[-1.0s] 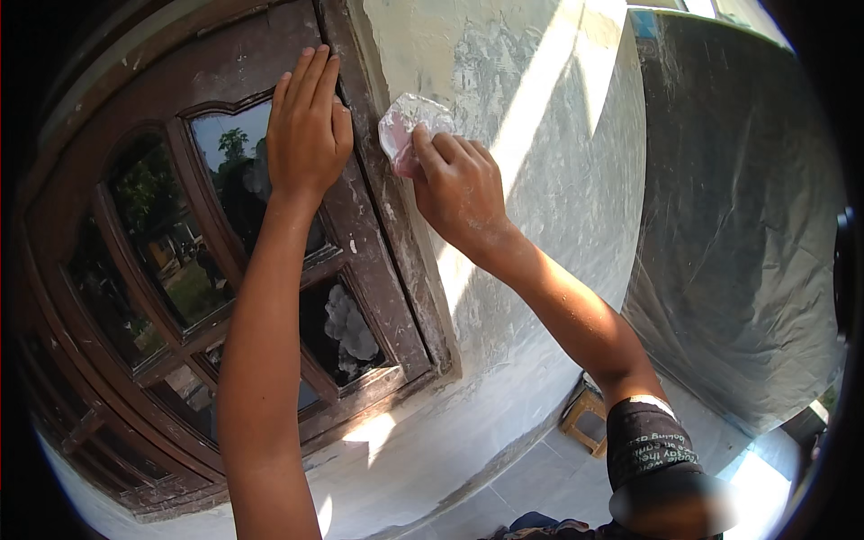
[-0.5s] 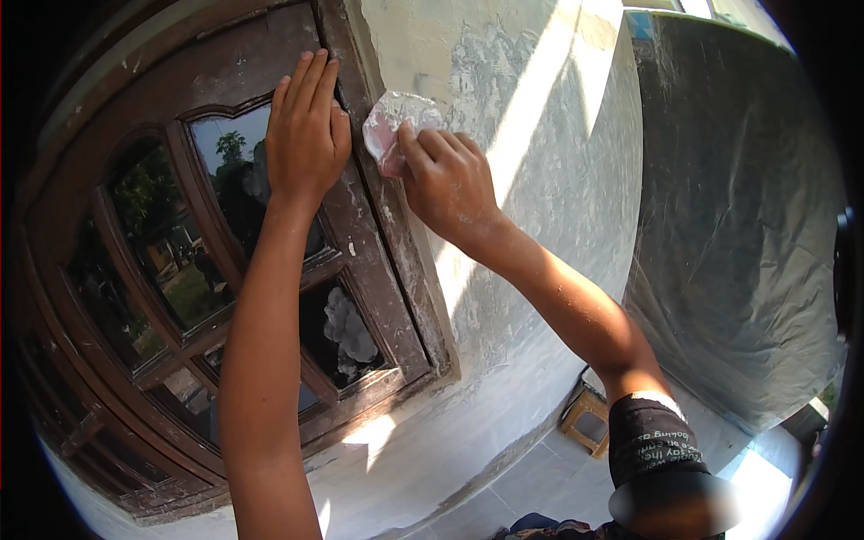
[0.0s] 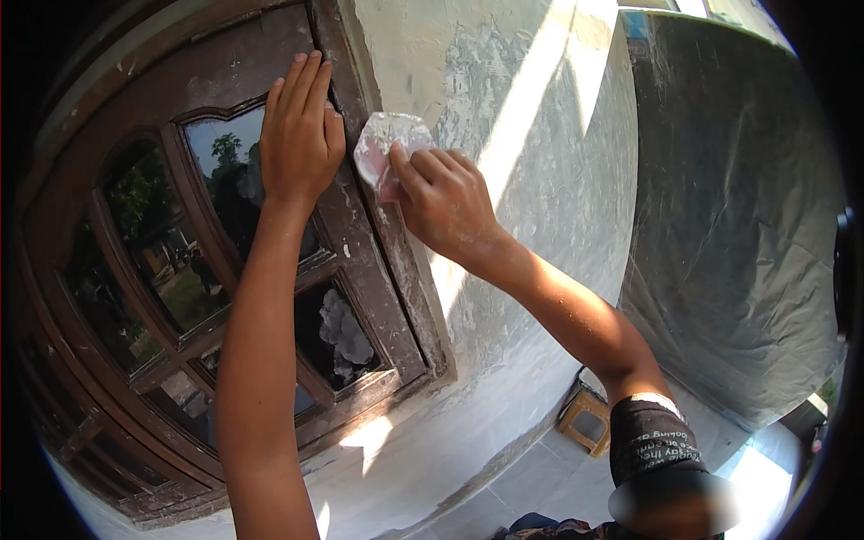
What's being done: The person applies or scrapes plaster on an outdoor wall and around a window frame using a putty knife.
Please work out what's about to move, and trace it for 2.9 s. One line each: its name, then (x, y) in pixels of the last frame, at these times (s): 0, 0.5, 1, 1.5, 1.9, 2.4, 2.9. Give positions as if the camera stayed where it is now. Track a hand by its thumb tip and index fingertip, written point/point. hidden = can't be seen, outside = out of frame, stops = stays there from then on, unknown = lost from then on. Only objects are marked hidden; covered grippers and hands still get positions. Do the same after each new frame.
pink plaster-covered putty scraper: (387, 151) (389, 174) (374, 197) (375, 175) (382, 190) (387, 162) (421, 220)
right hand: (394, 186)/(398, 146) (399, 203)/(402, 161) (397, 219)/(389, 178) (388, 207)/(388, 161) (395, 197)/(395, 156) (399, 180)/(402, 147) (433, 256)/(421, 200)

